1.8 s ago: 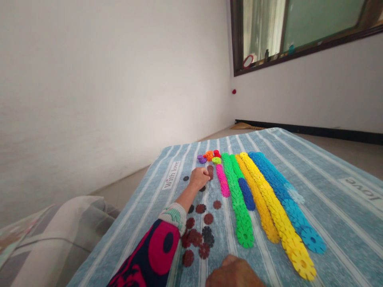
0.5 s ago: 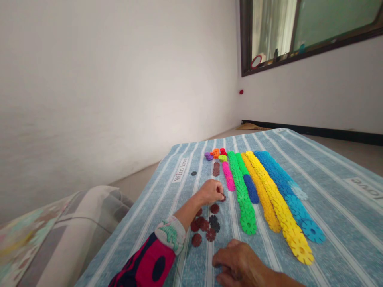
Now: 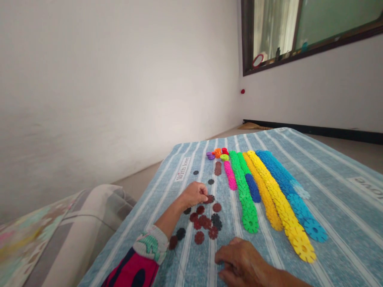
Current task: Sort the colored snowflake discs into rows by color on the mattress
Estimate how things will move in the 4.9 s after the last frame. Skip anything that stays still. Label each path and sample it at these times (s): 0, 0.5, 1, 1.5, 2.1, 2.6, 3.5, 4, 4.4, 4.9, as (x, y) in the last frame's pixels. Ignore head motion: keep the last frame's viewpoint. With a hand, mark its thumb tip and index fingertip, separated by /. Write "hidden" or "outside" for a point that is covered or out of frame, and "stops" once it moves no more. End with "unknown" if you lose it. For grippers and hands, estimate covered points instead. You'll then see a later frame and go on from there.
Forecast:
brown snowflake disc: (207, 199) (208, 199) (207, 201) (207, 202) (217, 174) stops
brown snowflake disc: (211, 199) (211, 199) (211, 199) (209, 202) (217, 173) (218, 171) hidden hidden hidden hidden
left hand: (206, 200)/(205, 197) (207, 201)/(209, 199) (207, 202)/(208, 201) (207, 203)/(205, 201) (215, 175)/(215, 174) (215, 174)/(217, 173) (210, 179)/(213, 178) (215, 208)/(216, 208) (215, 210)/(217, 209) (211, 207)/(209, 206)
right hand: (228, 277)/(221, 274) (228, 277)/(222, 274) (228, 277)/(221, 274) (228, 277)/(221, 274) (214, 283)/(214, 271) (211, 284)/(212, 270) (219, 279)/(219, 272) (228, 278)/(222, 275) stops

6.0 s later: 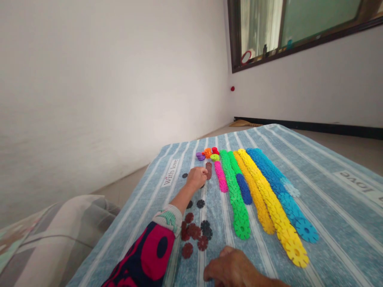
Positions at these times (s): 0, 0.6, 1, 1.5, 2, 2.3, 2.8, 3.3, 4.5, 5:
brown snowflake disc: (189, 218) (189, 218) (189, 218) (189, 225) (182, 228) (183, 228) (181, 230) (187, 215) (206, 179) (207, 182)
brown snowflake disc: (183, 227) (183, 227) (183, 227) (182, 229) (180, 231) (182, 231) (180, 232) (186, 217) (206, 180) hidden
left hand: (203, 177)/(208, 175) (202, 179)/(206, 178) (189, 204)/(191, 206) (191, 223)/(192, 222) (181, 224)/(179, 223) (181, 231)/(183, 225) (180, 234)/(179, 232) (186, 217)/(185, 217) (203, 179)/(206, 177) (189, 217)/(191, 218)
right hand: outside outside/(206, 286) outside outside outside outside outside outside outside outside

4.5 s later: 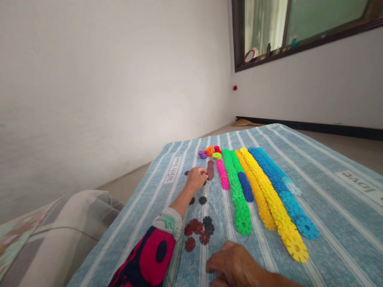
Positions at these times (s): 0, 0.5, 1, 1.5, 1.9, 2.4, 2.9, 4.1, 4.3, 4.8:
brown snowflake disc: (189, 230) (189, 230) (189, 230) (190, 232) (190, 232) (197, 202) (210, 178) hidden hidden hidden
brown snowflake disc: (194, 226) (194, 226) (195, 228) (190, 230) (190, 230) (198, 202) (211, 178) hidden hidden hidden
brown snowflake disc: (199, 229) (199, 229) (199, 229) (199, 229) (199, 229) (199, 229) (199, 229) (200, 228) (201, 230) (203, 237)
left hand: (205, 176)/(208, 174) (191, 212)/(193, 213) (195, 231)/(195, 228) (189, 230)/(188, 228) (188, 237)/(188, 232) (195, 209)/(192, 206) (207, 180)/(209, 179) (196, 233)/(199, 229) (196, 236)/(198, 233) (200, 241)/(198, 237)
right hand: outside/(210, 282) outside (220, 286)/outside outside outside (222, 286)/(216, 286) outside/(210, 281) outside stops

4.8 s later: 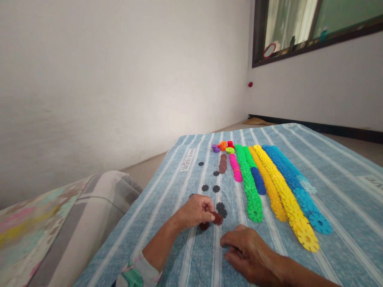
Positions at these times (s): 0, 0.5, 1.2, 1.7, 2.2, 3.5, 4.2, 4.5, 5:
brown snowflake disc: (215, 216) (218, 220) (216, 187) (222, 170) hidden hidden hidden hidden hidden
brown snowflake disc: (218, 219) (220, 222) (217, 187) (222, 171) hidden hidden hidden hidden hidden
brown snowflake disc: (204, 225) (204, 225) (204, 225) (204, 225) (204, 225) (204, 225) (204, 226) (204, 218) (221, 171)
brown snowflake disc: (179, 226) (179, 226) (179, 226) hidden hidden (188, 227) (203, 224) (204, 216) (221, 170)
left hand: (214, 219)/(211, 215) (216, 223)/(215, 221) (216, 188)/(214, 187) (220, 171)/(222, 171) (210, 174)/(211, 175) (189, 228)/(187, 229) (201, 230)/(200, 227) (203, 220)/(201, 217) (219, 174)/(221, 174)
right hand: (229, 256)/(229, 259) (230, 257)/(233, 259) (230, 258)/(226, 257) (225, 258)/(220, 253) (229, 258)/(223, 256) (231, 258)/(230, 261) (230, 257)/(228, 260) (230, 257)/(227, 258) (229, 259)/(221, 253)

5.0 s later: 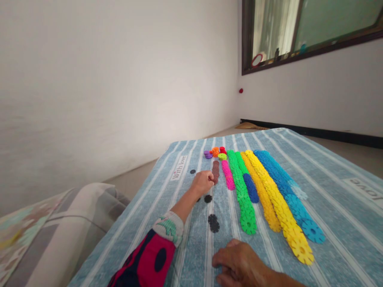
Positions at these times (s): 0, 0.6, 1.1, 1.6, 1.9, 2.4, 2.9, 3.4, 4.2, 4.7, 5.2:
small bunch of black snowflake discs: (214, 223) (214, 223) (214, 223) (216, 224) (212, 220) (213, 221) (217, 220) (210, 184) (213, 183) stops
left hand: (212, 184)/(214, 183) (207, 189)/(209, 190) (211, 223)/(209, 227) (216, 234)/(212, 233) (212, 228)/(209, 222) (213, 227)/(212, 224) (217, 223)/(218, 224) (209, 185)/(215, 185) (210, 186)/(214, 184) (200, 191)/(204, 191) (207, 202)/(207, 203)
right hand: (224, 282)/(215, 276) (224, 281)/(216, 277) (225, 280)/(221, 282) (225, 279)/(217, 278) (226, 280)/(219, 279) (226, 279)/(223, 283) (226, 281)/(218, 278) (224, 283)/(213, 274) (222, 282)/(212, 274) (224, 281)/(215, 275) (225, 281)/(219, 278)

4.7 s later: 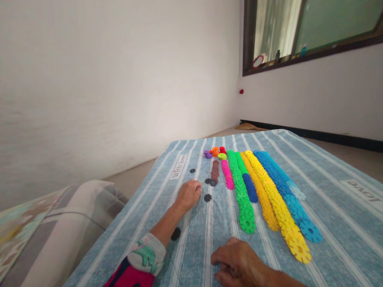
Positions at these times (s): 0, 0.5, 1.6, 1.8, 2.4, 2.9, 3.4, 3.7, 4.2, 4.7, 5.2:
black snowflake disc: (208, 198) (207, 196) (213, 183) (213, 183) (213, 183) (213, 183) hidden hidden hidden hidden hidden
black snowflake disc: (208, 181) (208, 181) (208, 181) (207, 181) (199, 182) (206, 190) (213, 184) stops
left hand: (199, 190)/(203, 190) (207, 200)/(206, 202) (205, 183)/(208, 179) (206, 184)/(208, 180) (199, 183)/(197, 182) (206, 190)/(204, 188) (211, 183)/(210, 184) (211, 182)/(211, 183) (200, 187)/(200, 189) (176, 234)/(176, 229) (178, 235)/(177, 231)
right hand: (222, 279)/(213, 273) (224, 278)/(218, 276) (222, 279)/(214, 272) (221, 280)/(211, 271) (222, 277)/(214, 272) (222, 277)/(215, 273) (222, 276)/(213, 272) (222, 277)/(214, 273) (223, 278)/(215, 275) (224, 277)/(216, 276) (222, 279)/(218, 279)

